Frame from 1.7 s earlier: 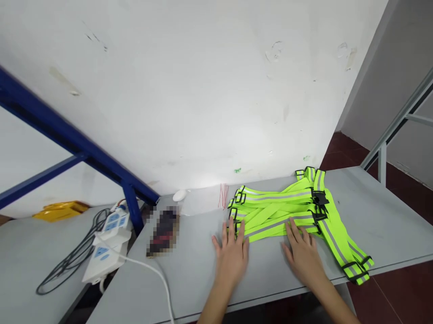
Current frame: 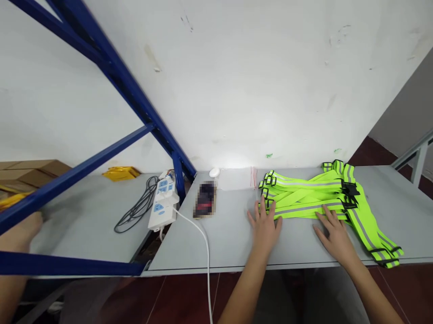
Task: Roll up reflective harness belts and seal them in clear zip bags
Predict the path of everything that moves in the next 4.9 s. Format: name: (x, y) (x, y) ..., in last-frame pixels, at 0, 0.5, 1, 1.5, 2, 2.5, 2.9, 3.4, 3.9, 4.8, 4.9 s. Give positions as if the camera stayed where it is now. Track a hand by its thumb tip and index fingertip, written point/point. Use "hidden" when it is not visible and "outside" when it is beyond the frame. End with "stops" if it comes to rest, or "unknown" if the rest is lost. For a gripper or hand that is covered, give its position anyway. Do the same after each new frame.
neon yellow reflective harness belt: (325, 189) (325, 189) (325, 189) (324, 180) (327, 181) (325, 182) (327, 180) (327, 181) (327, 181) (325, 184) (326, 184)
left hand: (279, 217)/(276, 201) (319, 212)/(321, 204) (348, 207)/(342, 195) (346, 203)/(344, 197) (347, 203)/(344, 197) (349, 205)/(346, 198) (350, 205)/(346, 197) (350, 205)/(345, 198) (349, 205)/(346, 198) (346, 202)/(343, 196) (343, 200)/(339, 195)
right hand: (317, 226)/(316, 212) (370, 237)/(371, 229) (360, 191)/(357, 191) (355, 178)/(352, 185) (358, 180)/(350, 187) (355, 181)/(348, 188) (356, 182)/(351, 189) (358, 183)/(354, 190) (359, 184)/(353, 190) (353, 188)/(354, 196) (354, 188)/(355, 197)

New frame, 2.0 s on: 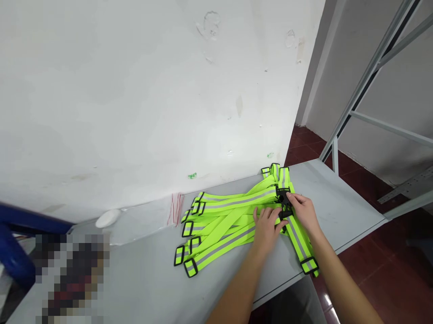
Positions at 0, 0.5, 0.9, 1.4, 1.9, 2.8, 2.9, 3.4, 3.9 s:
neon yellow reflective harness belt: (260, 200) (259, 201) (261, 198) (261, 199) (262, 199) (260, 202) (261, 202) (261, 205) (267, 216)
left hand: (285, 218)/(282, 211) (286, 220)/(283, 211) (286, 220)/(284, 211) (287, 221)/(283, 211) (286, 221)/(284, 212) (283, 218)/(280, 211) (280, 216)/(275, 212) (276, 217)/(271, 215) (262, 250)/(254, 214)
right hand: (287, 194)/(284, 200) (285, 195)/(283, 202) (287, 196)/(285, 202) (289, 196)/(288, 202) (290, 196)/(287, 202) (285, 202)/(289, 209) (285, 203)/(289, 211) (284, 211)/(286, 218) (284, 270)/(287, 241)

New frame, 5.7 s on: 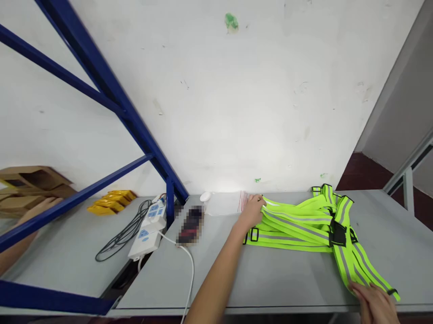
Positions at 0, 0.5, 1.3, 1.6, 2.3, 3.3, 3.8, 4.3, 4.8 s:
neon yellow reflective harness belt: (317, 225) (284, 255) (271, 250) (270, 247) (267, 252) (264, 251) (265, 251) (263, 248) (267, 255)
left hand: (256, 213)/(266, 206) (226, 262)/(242, 237) (310, 276)/(309, 259) (311, 271)/(309, 270) (307, 264)/(309, 253) (297, 250)/(299, 236) (299, 262)/(313, 246) (301, 263)/(309, 243) (308, 262)/(310, 253)
right hand: (352, 296)/(348, 288) (326, 294)/(315, 281) (302, 227)/(303, 228) (307, 205)/(311, 199) (331, 275)/(319, 264) (317, 251)/(308, 252) (313, 280)/(307, 252) (310, 262)/(306, 254) (310, 256)/(311, 253)

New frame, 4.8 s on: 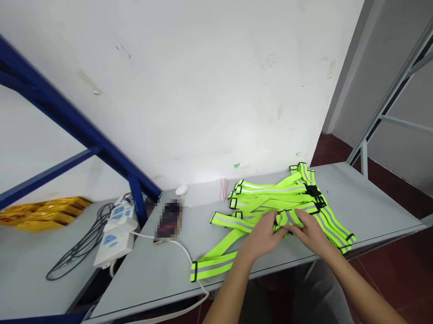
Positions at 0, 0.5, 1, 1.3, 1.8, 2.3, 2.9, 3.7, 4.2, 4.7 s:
neon yellow reflective harness belt: (249, 230) (274, 211) (277, 215) (270, 220) (267, 219) (269, 221) (273, 208) (273, 196) (271, 212) (271, 209)
left hand: (285, 228)/(287, 221) (217, 209)/(217, 204) (253, 235)/(249, 229) (226, 234)/(224, 234) (222, 227)/(221, 214) (223, 229)/(222, 219) (265, 225)/(279, 223) (270, 168)/(278, 170) (266, 182)/(267, 183) (264, 173)/(263, 174)
right hand: (287, 223)/(288, 220) (300, 190)/(298, 191) (302, 195)/(306, 197) (295, 200)/(302, 202) (290, 199)/(299, 203) (289, 201)/(301, 202) (286, 194)/(295, 196) (276, 217)/(270, 218) (269, 245)/(267, 245) (267, 241)/(266, 237)

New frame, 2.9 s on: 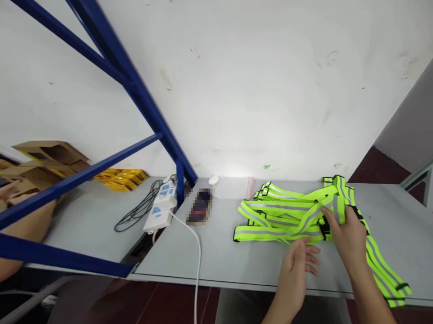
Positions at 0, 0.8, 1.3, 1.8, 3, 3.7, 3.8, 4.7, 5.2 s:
neon yellow reflective harness belt: (304, 221) (309, 208) (299, 223) (299, 220) (308, 226) (303, 232) (304, 234) (305, 236) (302, 235)
left hand: (299, 240)/(311, 240) (309, 176)/(317, 180) (297, 189)/(296, 190) (295, 179)/(294, 180) (319, 190)/(317, 188) (295, 274)/(307, 262) (293, 276)/(308, 266) (288, 246)/(286, 232) (279, 184)/(272, 176)
right hand: (323, 209)/(332, 213) (313, 234)/(304, 233) (294, 260)/(292, 259) (292, 254)/(291, 249) (292, 268)/(293, 240) (318, 230)/(329, 222) (315, 226)/(327, 220) (313, 177)/(316, 176) (302, 180)/(303, 178)

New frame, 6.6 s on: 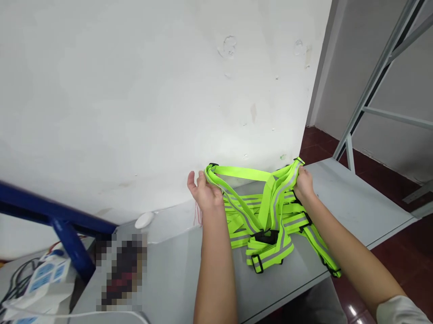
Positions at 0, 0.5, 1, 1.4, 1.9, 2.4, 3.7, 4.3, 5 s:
neon yellow reflective harness belt: (267, 216) (268, 216) (266, 216) (265, 229) (271, 220) (272, 219) (267, 228) (265, 241) (259, 246)
left hand: (204, 170)/(194, 173) (259, 166)/(257, 158) (259, 244)/(261, 229) (256, 267)/(255, 258) (283, 251)/(277, 240) (279, 259)/(272, 242) (264, 281)/(269, 264) (262, 271)/(264, 268) (257, 263)/(260, 269)
right hand: (302, 162)/(294, 166) (282, 167)/(285, 162) (266, 270)/(259, 243) (287, 243)/(285, 233) (308, 234)/(294, 231) (311, 232)/(304, 229) (268, 277)/(261, 244) (277, 282)/(266, 267) (269, 294)/(265, 264)

